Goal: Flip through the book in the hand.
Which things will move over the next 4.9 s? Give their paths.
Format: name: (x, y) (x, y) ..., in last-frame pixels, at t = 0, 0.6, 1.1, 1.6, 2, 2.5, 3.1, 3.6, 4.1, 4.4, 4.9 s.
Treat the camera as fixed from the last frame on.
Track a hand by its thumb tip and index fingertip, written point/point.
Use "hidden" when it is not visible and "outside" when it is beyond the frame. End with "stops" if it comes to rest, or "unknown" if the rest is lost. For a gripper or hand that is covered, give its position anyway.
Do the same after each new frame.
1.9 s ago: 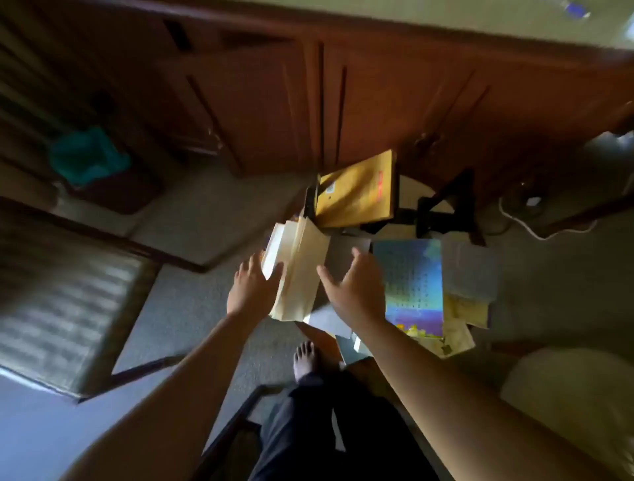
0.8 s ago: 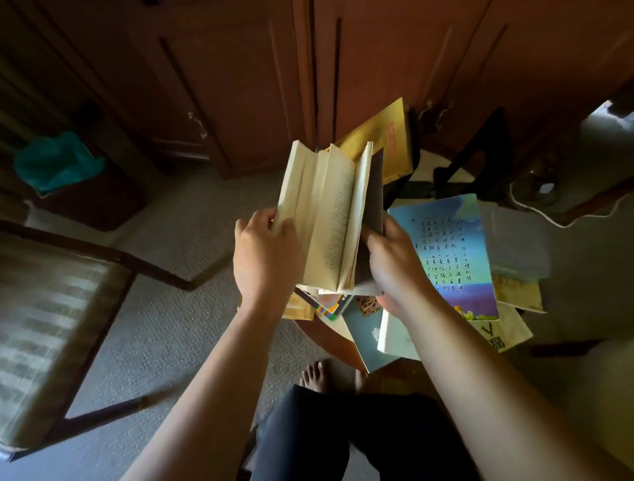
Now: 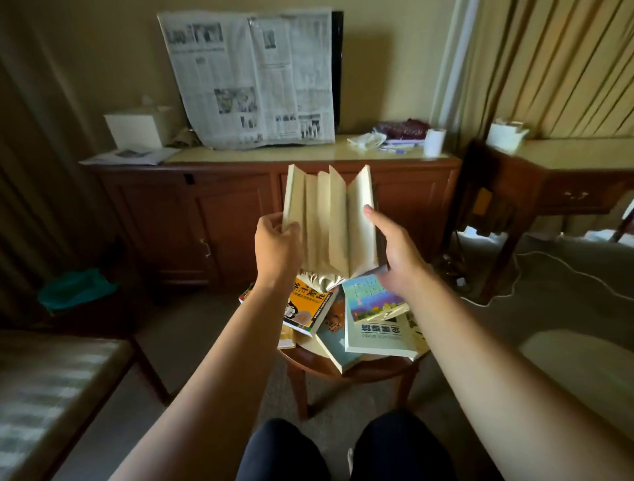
gray paperback book: (330, 223) (338, 245) (349, 257) (345, 260) (335, 258) (334, 253) (344, 244) (342, 242) (339, 243) (340, 241) (342, 246)
left hand: (293, 223)/(286, 215) (302, 246)/(293, 239) (335, 269)/(322, 244) (324, 273)/(311, 264) (313, 284)/(303, 270) (315, 275)/(296, 259) (316, 269)/(299, 255) (318, 268)/(299, 253) stops
right hand: (355, 215)/(348, 217) (365, 273)/(369, 233) (393, 269)/(381, 247) (372, 275)/(371, 271) (358, 295)/(357, 270) (356, 281)/(357, 275) (406, 261)/(399, 240) (348, 286)/(365, 263) (351, 275)/(362, 250) (363, 276)/(356, 246) (389, 263)/(392, 262)

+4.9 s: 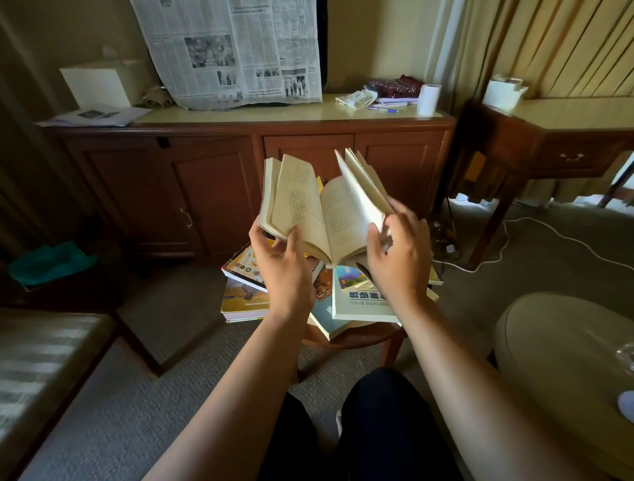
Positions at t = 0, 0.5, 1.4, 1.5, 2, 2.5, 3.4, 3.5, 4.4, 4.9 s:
gray paperback book: (324, 208) (323, 211) (331, 208) (333, 209) (330, 212) (331, 211) (326, 205) (321, 205) (355, 215) (363, 219)
left hand: (298, 230)/(276, 213) (296, 231)/(274, 214) (305, 235)/(285, 215) (307, 233)/(284, 215) (309, 235)/(286, 218) (312, 237)/(291, 220) (324, 236)/(306, 218) (324, 237)/(306, 217) (325, 245)/(304, 224) (337, 260)/(330, 225)
right hand: (376, 225)/(378, 224) (383, 239)/(389, 243) (354, 254)/(382, 194) (358, 254)/(378, 204) (343, 251)/(357, 211) (355, 242)/(348, 200) (341, 229)/(405, 184) (335, 237)/(350, 201) (402, 221)/(415, 209) (411, 216)/(407, 219)

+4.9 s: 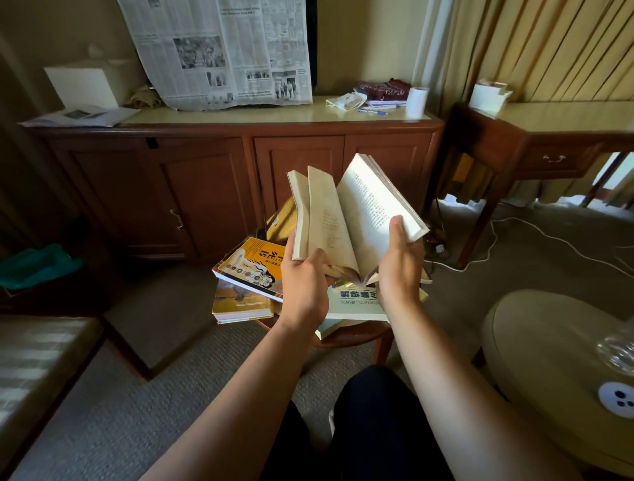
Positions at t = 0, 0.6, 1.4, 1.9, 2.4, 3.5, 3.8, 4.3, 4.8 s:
gray paperback book: (352, 218) (334, 221) (342, 217) (337, 219) (337, 223) (331, 222) (328, 224) (334, 228) (339, 223)
left hand: (326, 259)/(319, 225) (316, 230)/(325, 221) (323, 239)/(319, 210) (310, 233)/(309, 217) (316, 234)/(322, 213) (309, 237)/(317, 224) (306, 238)/(315, 226) (310, 241)/(313, 225) (331, 245)/(327, 218)
right hand: (399, 216)/(394, 219) (332, 252)/(349, 228) (350, 254)/(370, 211) (349, 255)/(361, 214) (360, 252)/(350, 229) (339, 268)/(352, 218) (339, 255)/(351, 220) (367, 233)/(383, 203) (358, 247)/(341, 229)

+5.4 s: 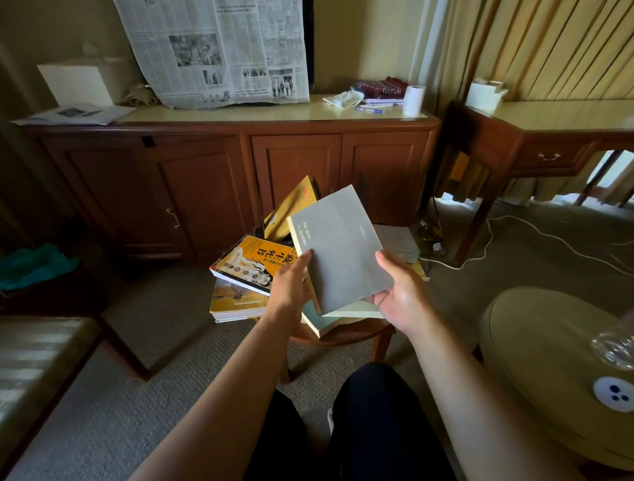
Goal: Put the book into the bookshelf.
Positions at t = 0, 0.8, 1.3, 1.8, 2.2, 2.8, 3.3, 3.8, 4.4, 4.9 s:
gray paperback book: (339, 250) (337, 269) (334, 228) (332, 208) (338, 204) (323, 187) (291, 166) (284, 177) (269, 199) (276, 196)
mustard-yellow book: (290, 206) (290, 206) (290, 206) (292, 179) (296, 180) (276, 188) (262, 187) (261, 189) (259, 192) (261, 182)
left hand: (312, 255)/(311, 262) (315, 236)/(319, 242) (324, 190)/(343, 213) (315, 205)/(320, 190) (317, 210)/(317, 191) (281, 194)/(279, 179) (260, 189)/(262, 177) (265, 189)/(263, 178) (270, 188)/(263, 179) (273, 199)/(268, 191)
right hand: (373, 253)/(367, 247) (357, 252)/(363, 242) (333, 212)/(344, 206) (347, 190)/(357, 194) (352, 188)/(363, 190) (340, 173)/(350, 175) (312, 150)/(322, 145) (292, 163)/(300, 163) (273, 189)/(261, 190) (277, 208)/(274, 201)

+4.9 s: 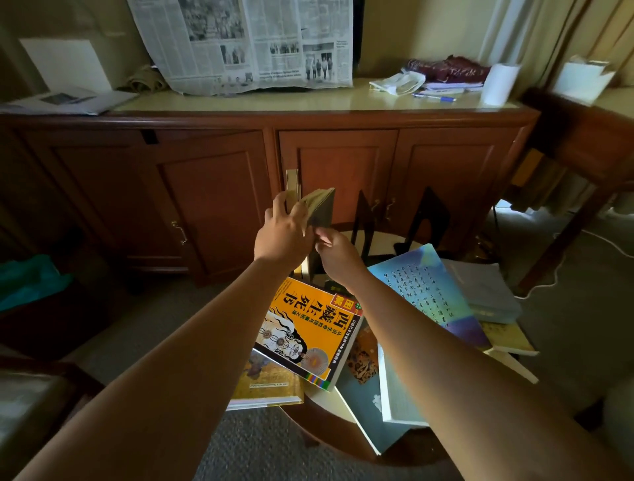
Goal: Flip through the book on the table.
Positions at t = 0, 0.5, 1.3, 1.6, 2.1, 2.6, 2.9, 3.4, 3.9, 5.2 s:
gray paperback book: (315, 223) (329, 223) (351, 279) stops
mustard-yellow book: (294, 203) (297, 226) stops
blue and purple paperback book: (428, 296) (430, 314) (458, 321) (572, 390) hidden hidden hidden hidden hidden outside
left hand: (309, 227)/(302, 213) (351, 248)/(352, 228) (404, 300)/(398, 290) (466, 325)/(440, 291) outside/(540, 376) (510, 442)/(470, 348) (485, 408)/(491, 366) (457, 397)/(474, 380) (402, 382)/(430, 362) (391, 389)/(399, 345)
right hand: (316, 240)/(311, 228) (393, 289)/(413, 265) (455, 320)/(469, 282) (497, 336)/(481, 310) (555, 333)/(467, 351) (537, 428)/(496, 335) (465, 441)/(488, 335) (519, 420)/(500, 356) (519, 382)/(526, 352) (553, 367)/(508, 329)

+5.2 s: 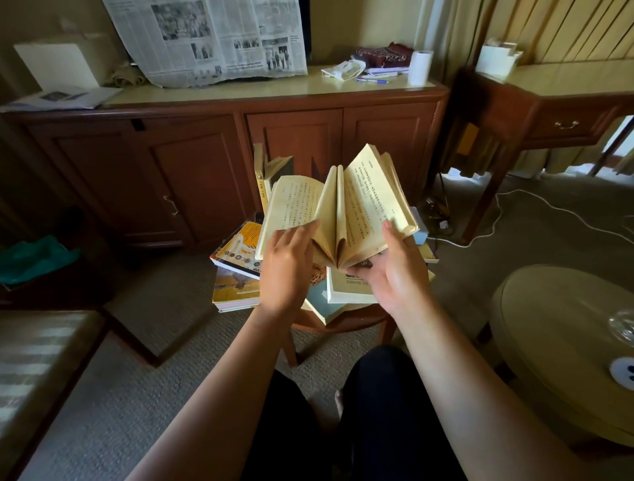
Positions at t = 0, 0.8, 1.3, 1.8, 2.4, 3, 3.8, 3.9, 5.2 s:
blue and purple paperback book: (339, 210) (347, 208) (349, 207) (351, 205) (350, 205) (357, 205) (344, 211) (346, 213) (351, 215)
left hand: (305, 240)/(311, 222) (295, 231)/(305, 209) (332, 249)/(330, 217) (326, 252)/(330, 226) (314, 223)/(322, 205) (317, 248)/(317, 231) (317, 224)/(304, 223) (330, 220)/(317, 220) (321, 212)/(322, 220)
right hand: (381, 219)/(374, 214) (388, 228)/(386, 217) (392, 226)/(389, 215) (397, 220)/(397, 210) (396, 221)/(395, 212) (400, 218)/(403, 207) (384, 224)/(384, 215) (373, 228)/(372, 226) (379, 247)/(390, 223)

